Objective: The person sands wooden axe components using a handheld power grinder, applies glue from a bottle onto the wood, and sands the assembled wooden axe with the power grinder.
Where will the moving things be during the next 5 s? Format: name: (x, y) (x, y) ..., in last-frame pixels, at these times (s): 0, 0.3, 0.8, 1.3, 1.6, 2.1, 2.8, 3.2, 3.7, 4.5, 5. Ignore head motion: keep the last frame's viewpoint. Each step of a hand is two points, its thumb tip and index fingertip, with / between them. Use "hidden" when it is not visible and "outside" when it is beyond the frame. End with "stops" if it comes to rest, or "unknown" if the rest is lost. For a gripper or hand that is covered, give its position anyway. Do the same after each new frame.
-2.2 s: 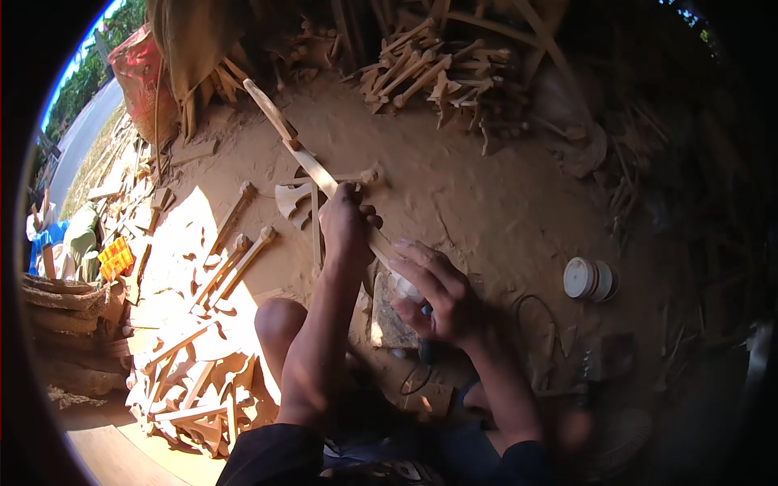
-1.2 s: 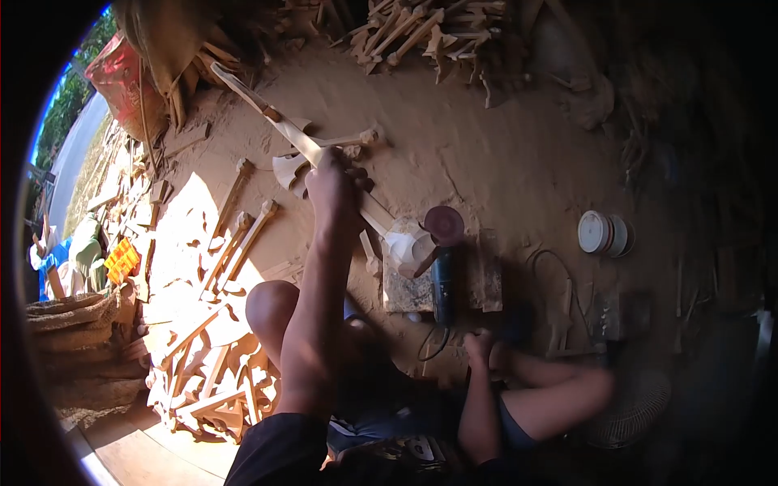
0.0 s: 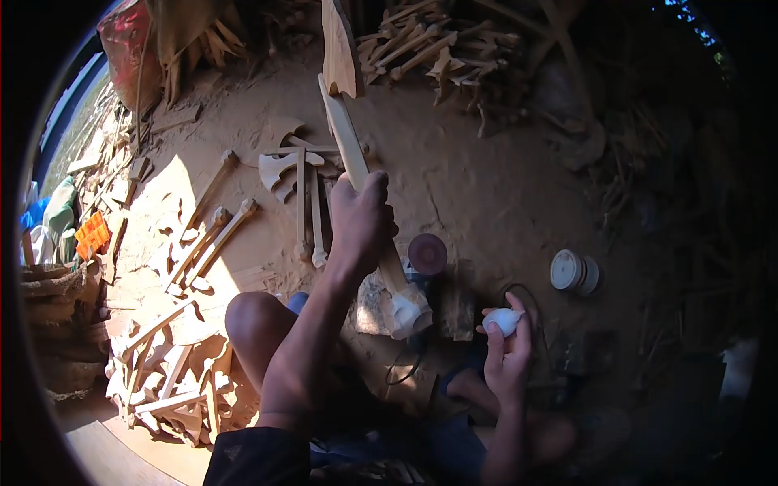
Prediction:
carved wooden axe: (354, 160) (359, 162) (356, 163) (352, 161) (351, 161) (352, 162) (334, 166) (303, 162) (299, 158) (318, 196) (337, 231)
small white glue bottle: (502, 322) (470, 294) (451, 285) (452, 287) (457, 301) (466, 321) (494, 328) hidden hidden hidden hidden
handheld angle grinder with sanding disc: (421, 292) (421, 292) (421, 292) (421, 292) (421, 292) (421, 292) (421, 292) (421, 292) (421, 292) (423, 295) (433, 336)
left hand: (385, 172)/(377, 183) (387, 174)/(380, 186) (381, 171)/(377, 181) (382, 167)/(377, 177) (380, 168)/(376, 177) (378, 169)/(379, 179) (361, 171)/(360, 178) (338, 157)/(332, 172) (339, 169)/(332, 181) (338, 186)/(334, 195) (350, 224)/(351, 227)
right hand: (493, 325)/(507, 297) (476, 306)/(472, 277) (480, 295)/(452, 264) (480, 297)/(456, 265) (486, 313)/(464, 279) (487, 329)/(474, 302) (486, 331)/(498, 317) (411, 349)/(417, 343) (402, 343)/(403, 340) (400, 331)/(430, 320) (409, 336)/(410, 329)

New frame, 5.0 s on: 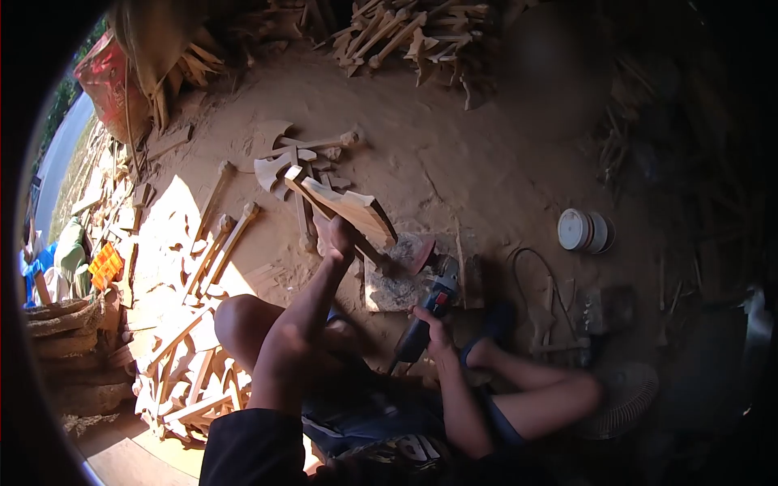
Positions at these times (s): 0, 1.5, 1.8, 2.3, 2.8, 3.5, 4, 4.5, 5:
carved wooden axe: (331, 213) (356, 217) (353, 215) (358, 213) (360, 211) (326, 216) (322, 214) (315, 216) (312, 228)
handheld angle grinder with sanding disc: (435, 301) (441, 289) (445, 289) (445, 291) (447, 290) (453, 291) stops
left hand: (341, 204)/(344, 207) (370, 209)/(371, 217) (354, 206)/(365, 210) (371, 210)/(375, 213) (375, 210)/(375, 210) (337, 210)/(346, 214) (335, 211)/(341, 213) (330, 212)/(330, 217) (324, 220)/(323, 228)
right hand: (417, 308)/(417, 302) (427, 306)/(460, 289) stops

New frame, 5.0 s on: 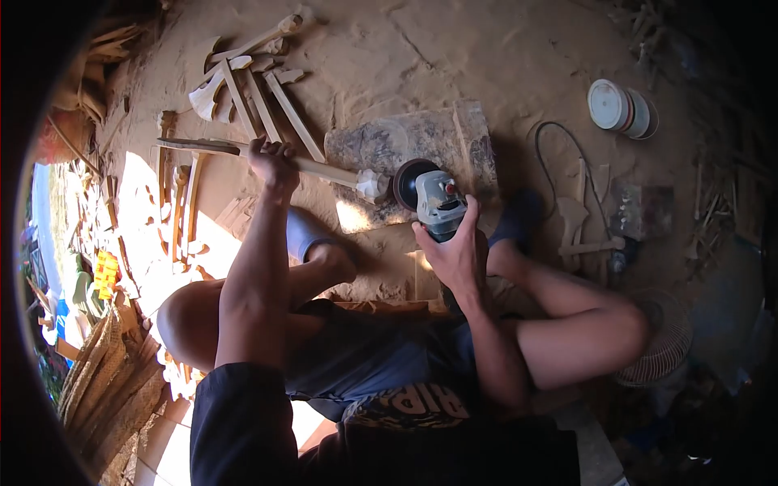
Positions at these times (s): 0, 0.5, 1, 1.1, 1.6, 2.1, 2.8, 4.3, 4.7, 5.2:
carved wooden axe: (250, 152) (257, 160) (255, 150) (254, 145) (254, 108) (386, 122) (399, 132) (431, 140) stops
handheld angle grinder with sanding disc: (441, 222) (434, 218) (428, 216) (427, 217) (503, 226) (569, 261) (590, 271) (538, 220) (496, 219) (485, 209)
left hand: (264, 135)/(265, 147) (269, 144)/(271, 154) (268, 137)/(269, 149) (268, 130)/(269, 144) (277, 98)/(275, 109) (407, 136)/(401, 115) (412, 155)/(402, 158) (436, 157)/(435, 131) stops
right hand: (418, 228)/(465, 198) (408, 224)/(458, 191) (405, 229)/(456, 188) (403, 226)/(453, 183) (470, 223)/(527, 202) (561, 254)/(592, 231) (588, 262)/(615, 243) (519, 221)/(560, 201) (487, 230)/(523, 194) (479, 221)/(512, 185)

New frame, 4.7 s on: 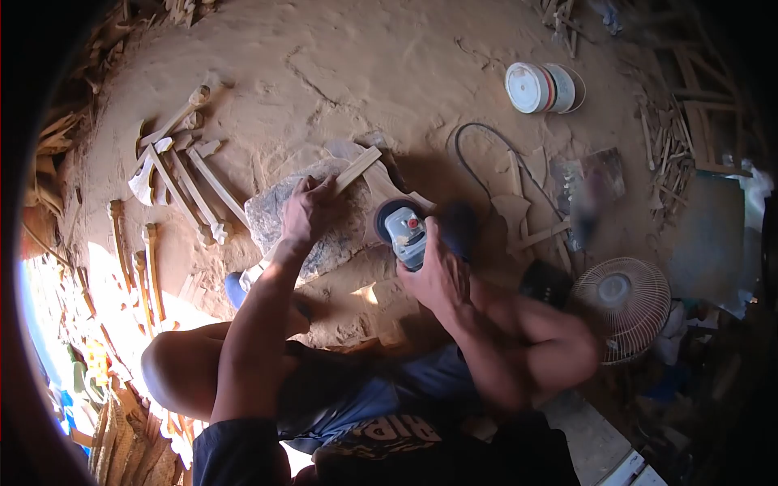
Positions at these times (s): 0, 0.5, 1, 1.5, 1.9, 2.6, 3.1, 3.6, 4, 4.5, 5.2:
carved wooden axe: (334, 185) (335, 185) (335, 186) (338, 184) (343, 225) (350, 247) (353, 246) (355, 243) (354, 243) (344, 221) (355, 192)
handheld angle grinder with sanding disc: (411, 249) (397, 243) (396, 237) (474, 224) (455, 228) (370, 221) (385, 220) (373, 212) (365, 209) (458, 219) (477, 262)
left hand: (340, 202)/(337, 176) (339, 198)/(336, 175) (340, 200)/(335, 177) (340, 198)/(338, 180) (360, 239)/(345, 232) (366, 267)/(367, 281) (369, 266)/(366, 273) (369, 265)/(366, 269) (369, 265)/(367, 269) (357, 245)/(344, 237) (347, 212)/(349, 184)
right hand: (406, 262)/(433, 217) (394, 256)/(419, 211) (392, 250)/(419, 203) (453, 229)/(502, 204) (426, 227)/(490, 194) (349, 231)/(393, 180) (369, 233)/(414, 187) (352, 222)/(398, 173) (347, 220)/(391, 169) (434, 217)/(489, 185) (451, 267)/(500, 237)

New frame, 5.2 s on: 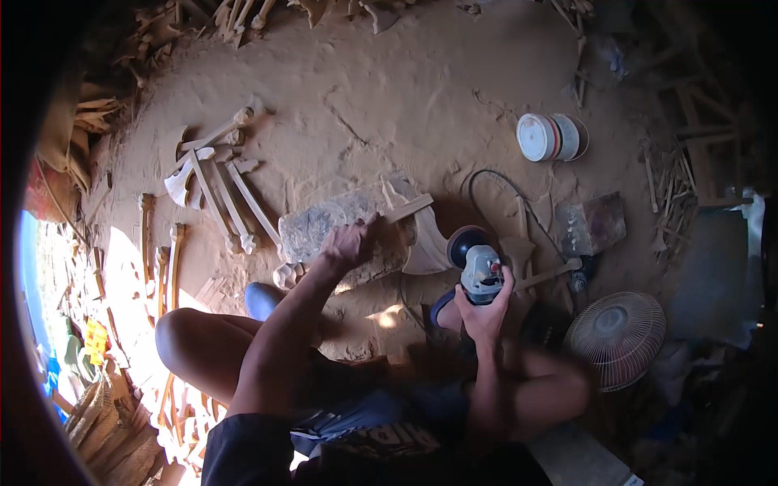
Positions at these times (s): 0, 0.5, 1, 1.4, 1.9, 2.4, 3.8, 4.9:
carved wooden axe: (379, 221) (372, 231) (373, 232) (370, 232) (369, 230) (368, 230) (369, 229) (354, 216)
handheld angle grinder with sanding disc: (481, 286) (433, 316) (428, 315) (459, 302) (480, 285) (459, 300) (501, 267) (469, 250)
left hand: (371, 237)/(374, 213) (355, 254)/(358, 229) (357, 254)/(358, 229) (353, 254)/(354, 229) (355, 252)/(354, 228) (351, 254)/(353, 227) (364, 245)/(356, 232) (352, 226)/(345, 218)
right hand: (458, 289)/(502, 265) (422, 324)/(447, 293) (418, 328)/(443, 296) (444, 308)/(476, 282) (464, 289)/(497, 264) (446, 307)/(478, 279) (486, 261)/(523, 246) (453, 251)/(493, 226)

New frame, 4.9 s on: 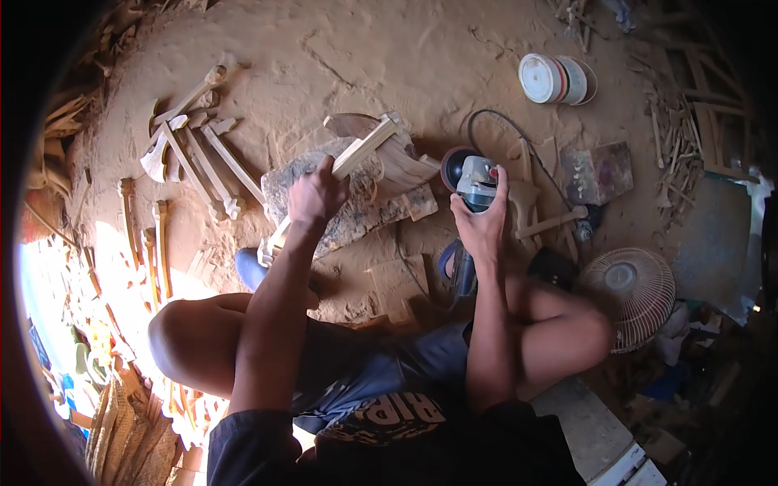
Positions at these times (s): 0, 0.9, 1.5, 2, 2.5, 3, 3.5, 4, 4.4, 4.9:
carved wooden axe: (343, 165) (343, 167) (342, 171) (342, 169) (343, 169) (343, 170) (335, 163) (356, 169) stops
handheld angle grinder with sanding disc: (475, 198) (445, 189) (446, 192) (447, 205) (442, 197) (455, 200) (507, 210) (444, 220) (425, 217) (432, 222)
left hand: (341, 176)/(332, 168) (342, 178)/(330, 172) (339, 180)/(331, 172) (340, 178)/(331, 173) (337, 178)/(330, 174) (339, 179)/(330, 173) (354, 172)/(345, 173) (359, 178)/(352, 195) stops
right hand: (457, 199)/(502, 172) (422, 183)/(475, 151) (424, 189)/(474, 157) (425, 205)/(473, 168) (417, 196)/(465, 166) (434, 206)/(479, 168) (481, 207)/(542, 178) (426, 228)/(470, 181) (410, 226)/(448, 178) (414, 227)/(457, 181)

